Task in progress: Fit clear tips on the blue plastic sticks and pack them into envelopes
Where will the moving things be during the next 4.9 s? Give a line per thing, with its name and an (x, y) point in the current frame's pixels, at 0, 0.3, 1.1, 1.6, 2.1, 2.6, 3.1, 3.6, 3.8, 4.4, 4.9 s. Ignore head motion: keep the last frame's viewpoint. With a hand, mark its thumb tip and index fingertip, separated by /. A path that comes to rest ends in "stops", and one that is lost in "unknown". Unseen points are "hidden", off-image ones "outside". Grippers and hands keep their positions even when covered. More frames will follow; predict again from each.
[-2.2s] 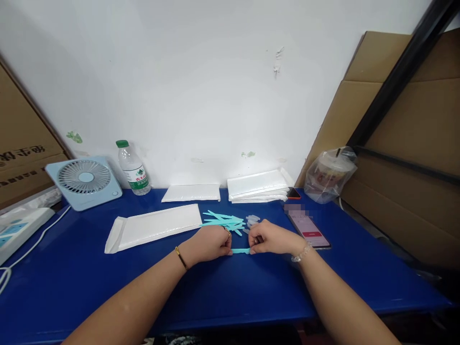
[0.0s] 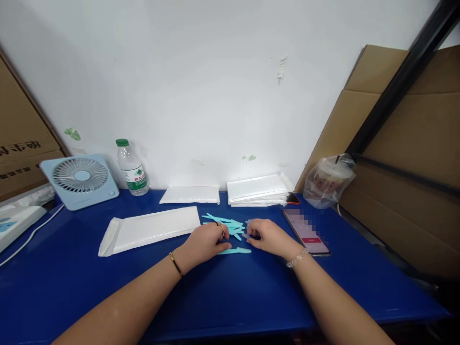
blue plastic stick: hidden (227, 232) (231, 246) (225, 246) stops
left hand: (229, 247)/(227, 240) (221, 233)/(218, 237) (228, 244)/(225, 247) (225, 234)/(229, 230) (225, 234)/(229, 225) (223, 234)/(221, 234) (222, 234)/(219, 235) (221, 228)/(220, 223) (218, 226)/(215, 223) (219, 222)/(218, 226) (219, 223)/(218, 228)
right hand: (250, 240)/(251, 238) (254, 238)/(253, 240) (246, 244)/(245, 249) (266, 237)/(267, 238) (256, 235)/(257, 236) (258, 236)/(257, 240) (247, 234)/(248, 237) (259, 221)/(255, 224) (255, 229)/(253, 229) (251, 236)/(251, 236) (249, 222)/(248, 223)

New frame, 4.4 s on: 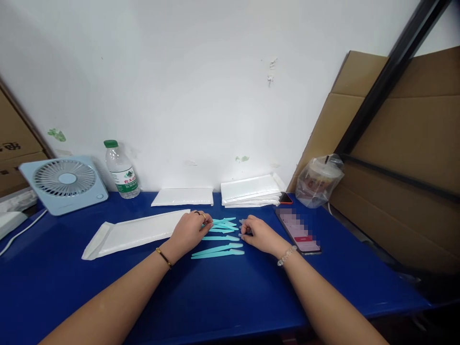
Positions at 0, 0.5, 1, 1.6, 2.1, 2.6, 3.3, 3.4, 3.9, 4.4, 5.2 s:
left hand: (212, 224)/(210, 228) (212, 225)/(211, 230) (215, 235)/(215, 237) (213, 226)/(208, 231) (219, 231)/(213, 236) (210, 222)/(211, 222) stops
right hand: (244, 237)/(244, 237) (242, 223)/(241, 224) (255, 222)/(250, 223) (251, 230)/(250, 231) (241, 236)/(241, 237) (247, 231)/(244, 232) (243, 227)/(243, 229) (242, 230)/(241, 230) (250, 225)/(246, 225) (245, 224)/(245, 229) (244, 226)/(243, 230)

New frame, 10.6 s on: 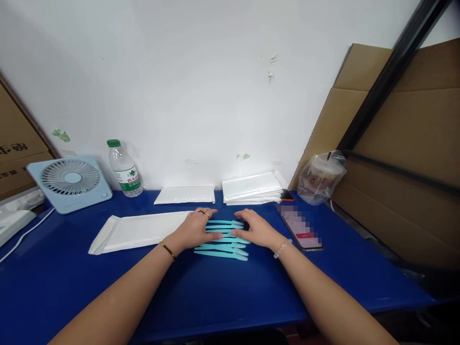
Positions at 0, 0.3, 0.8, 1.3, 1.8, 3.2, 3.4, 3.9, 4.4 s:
bunch of blue plastic sticks: (223, 239) (228, 245) (226, 243) (231, 224) (236, 223) (259, 246) (257, 242) (241, 243) (236, 246)
white padded envelope: (142, 232) (142, 232) (142, 232) (151, 240) (165, 252) (195, 242) (193, 243) (192, 244) (189, 246)
left hand: (221, 235)/(218, 214) (220, 250)/(220, 245) (221, 255)/(223, 237) (173, 222)/(165, 213) (172, 224)/(167, 228) (216, 257)/(224, 234) (216, 256)/(222, 234) (217, 256)/(224, 234) (212, 268)/(226, 228)
right hand: (233, 233)/(233, 218) (235, 255)/(231, 246) (236, 250)/(231, 241) (247, 237)/(245, 234) (250, 236)/(249, 233) (283, 251)/(273, 243) (284, 242)/(276, 240) (259, 239)/(252, 237) (247, 248)/(240, 236)

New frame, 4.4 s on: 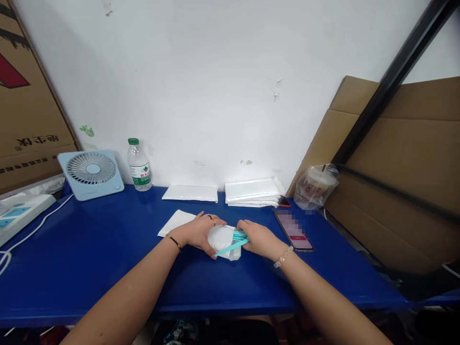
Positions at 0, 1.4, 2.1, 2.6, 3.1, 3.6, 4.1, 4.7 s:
white padded envelope: (199, 234) (202, 234) (201, 235) (200, 235) (201, 236) (199, 228) (230, 197) (228, 241)
left hand: (216, 257)/(229, 224) (217, 256)/(230, 226) (216, 255)/(229, 224) (216, 255)/(229, 224) (216, 256)/(229, 224) (238, 242)/(235, 244) (224, 160)/(220, 162) (212, 262)/(208, 269)
right hand: (246, 243)/(240, 232) (261, 251)/(258, 239) (252, 245)/(250, 245) (248, 245)/(246, 244) (243, 242)/(234, 238) (244, 237)/(238, 236) (262, 165)/(261, 169) (253, 261)/(249, 265)

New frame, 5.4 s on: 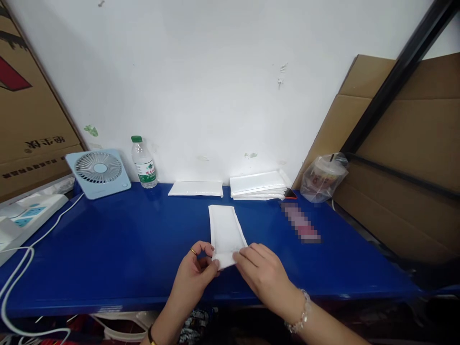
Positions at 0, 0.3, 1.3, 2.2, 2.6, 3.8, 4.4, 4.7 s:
white padded envelope: (227, 235) (228, 191) (205, 183) stops
white padded envelope: (259, 181) (259, 181) (256, 180) (221, 199) (213, 194) (178, 182) (158, 222) (158, 222)
left hand: (220, 259)/(211, 255) (200, 250)/(196, 241) (212, 248)/(211, 238) (211, 186)/(209, 180) (211, 178)/(203, 171) (195, 185)/(182, 163) (227, 211)/(227, 209) (226, 210)/(224, 213)
right hand: (241, 263)/(230, 260) (250, 189)/(248, 189) (284, 171)/(285, 173) (250, 203)/(248, 200) (251, 207)/(245, 209) (249, 205)/(246, 208) (242, 213)/(242, 213) (245, 211)/(246, 212)

